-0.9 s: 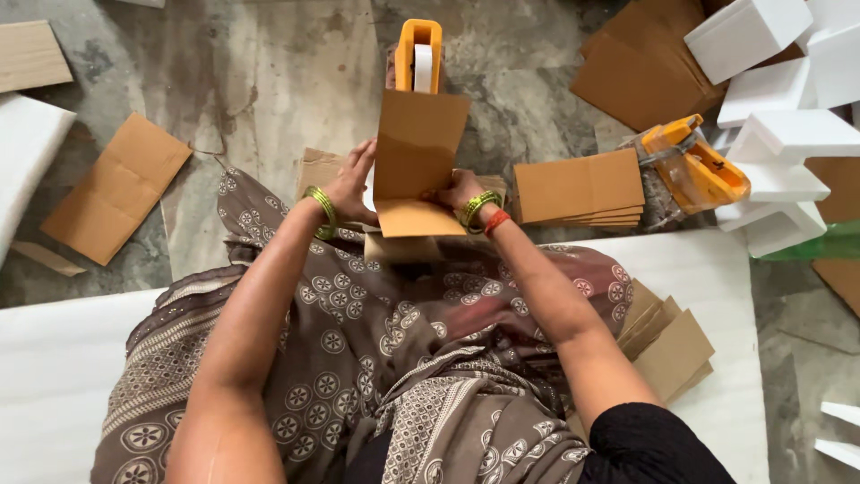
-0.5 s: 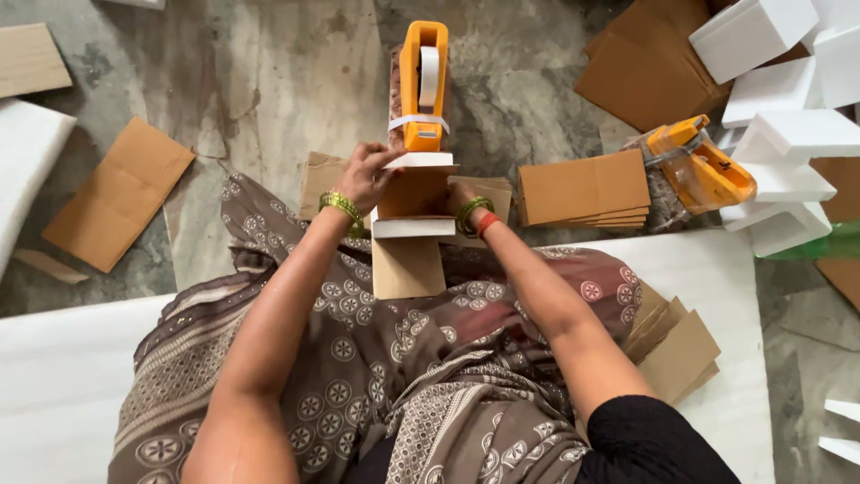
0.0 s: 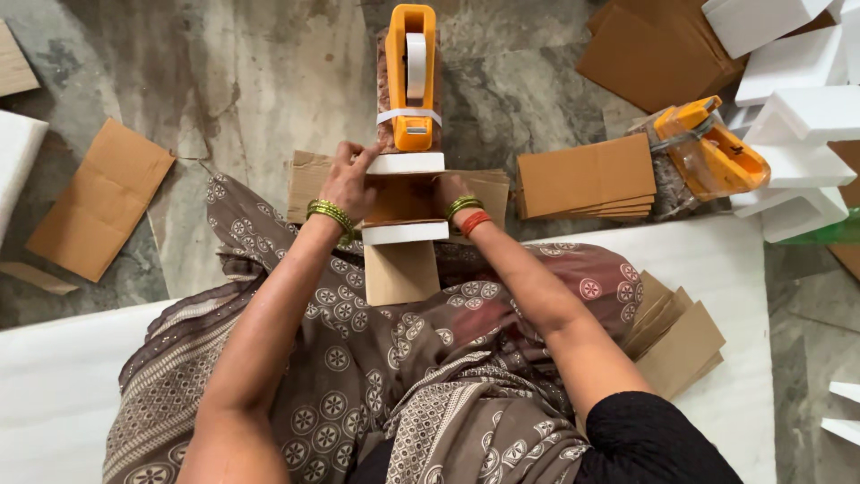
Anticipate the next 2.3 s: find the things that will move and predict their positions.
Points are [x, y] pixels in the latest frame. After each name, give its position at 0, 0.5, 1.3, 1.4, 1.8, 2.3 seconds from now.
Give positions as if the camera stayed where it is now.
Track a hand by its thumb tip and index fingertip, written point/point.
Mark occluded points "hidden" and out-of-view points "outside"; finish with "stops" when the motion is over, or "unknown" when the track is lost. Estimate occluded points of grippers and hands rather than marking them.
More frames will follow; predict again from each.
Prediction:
left hand: [366, 187]/[381, 142] [385, 172]/[387, 150] [381, 168]/[375, 149] [383, 168]/[372, 144] [387, 169]/[360, 133] [390, 165]/[374, 144]
right hand: [422, 185]/[431, 189] [423, 191]/[435, 194] [416, 180]/[422, 134] [419, 176]/[423, 136] [426, 172]/[423, 146] [435, 176]/[423, 148]

